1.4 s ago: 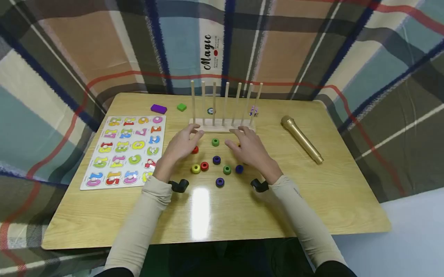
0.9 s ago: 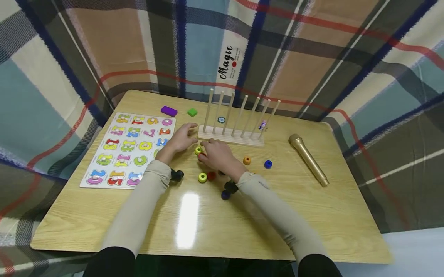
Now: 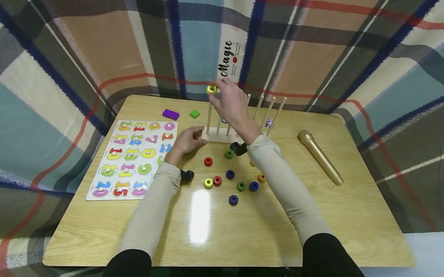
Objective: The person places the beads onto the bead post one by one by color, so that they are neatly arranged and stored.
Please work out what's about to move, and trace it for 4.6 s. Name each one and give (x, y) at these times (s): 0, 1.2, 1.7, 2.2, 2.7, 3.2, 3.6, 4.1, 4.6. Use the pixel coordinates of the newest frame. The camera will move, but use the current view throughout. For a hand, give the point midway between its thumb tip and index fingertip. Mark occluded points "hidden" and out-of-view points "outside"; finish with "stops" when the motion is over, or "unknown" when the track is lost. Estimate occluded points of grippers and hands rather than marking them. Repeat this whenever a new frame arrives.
yellow bead: (212, 90) hidden (209, 133) stops
yellow bead: (208, 183) (210, 140) (213, 91) (209, 128) stops
red bead: (208, 162) (208, 162) (208, 162) (208, 162) (207, 163) (223, 105) (223, 92) (219, 133) (219, 133)
right hand: (204, 89) (204, 141) (206, 90) (205, 100) (203, 166) (217, 108) (216, 90) (216, 101) (212, 181)

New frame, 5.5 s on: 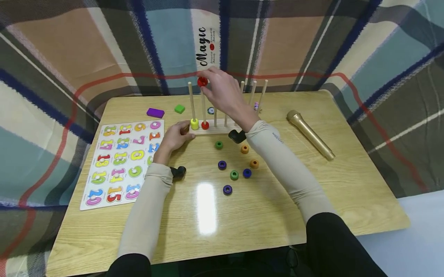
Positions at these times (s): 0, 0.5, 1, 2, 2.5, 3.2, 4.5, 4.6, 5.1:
red bead: (203, 82) (204, 121) stops
dark purple bead: (222, 165) (222, 165) (222, 164) (215, 82) (215, 125) stops
dark purple bead: (228, 189) (228, 189) (228, 189) (228, 189) (228, 189) (224, 188) (215, 121) stops
right hand: (194, 82) (196, 88) (214, 163) (206, 81) (206, 86) (217, 189) (206, 84) (207, 94) (212, 146)

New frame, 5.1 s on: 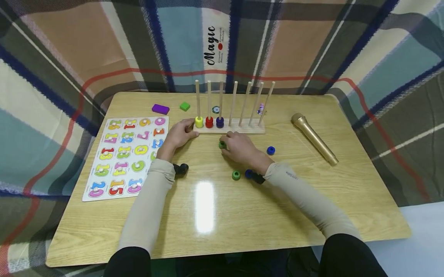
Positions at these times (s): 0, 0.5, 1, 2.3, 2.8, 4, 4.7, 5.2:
green bead: (223, 144) (229, 116) (235, 81) (231, 125) stops
green bead: (236, 175) (236, 175) (236, 175) (233, 163) (242, 83) (231, 120) stops
orange bead: (248, 150) (248, 150) (248, 150) (248, 150) (248, 150) (247, 149) (249, 117) (251, 81)
right hand: (217, 145) (224, 117) (229, 81) (227, 164) (235, 84) (239, 140) (244, 118) (243, 79)

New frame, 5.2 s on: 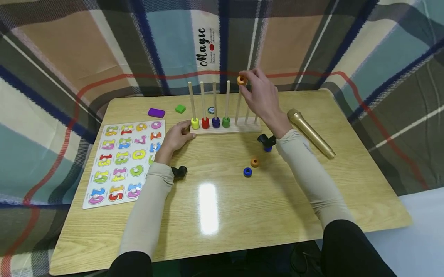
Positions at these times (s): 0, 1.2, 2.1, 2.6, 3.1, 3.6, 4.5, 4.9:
orange bead: (242, 80) (236, 124) stops
orange bead: (255, 162) (253, 162) (242, 80) (236, 119) stops
blue bead: (248, 172) (248, 172) (248, 172) (248, 172) (248, 172) (247, 151) (255, 83) (246, 123)
right hand: (235, 79) (248, 164) (236, 80) (237, 81) (239, 154) (240, 151) (248, 81) (257, 99)

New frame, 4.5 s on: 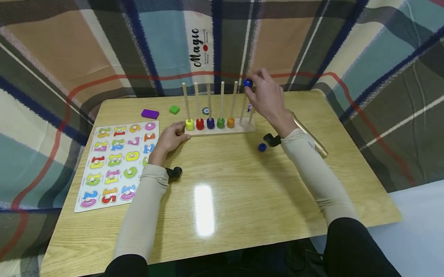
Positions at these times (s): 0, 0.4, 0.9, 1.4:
blue bead: (248, 83) (240, 123) stops
blue bead: (262, 147) (262, 147) (260, 150) (254, 91)
right hand: (242, 82) (251, 99) (252, 149) (248, 92)

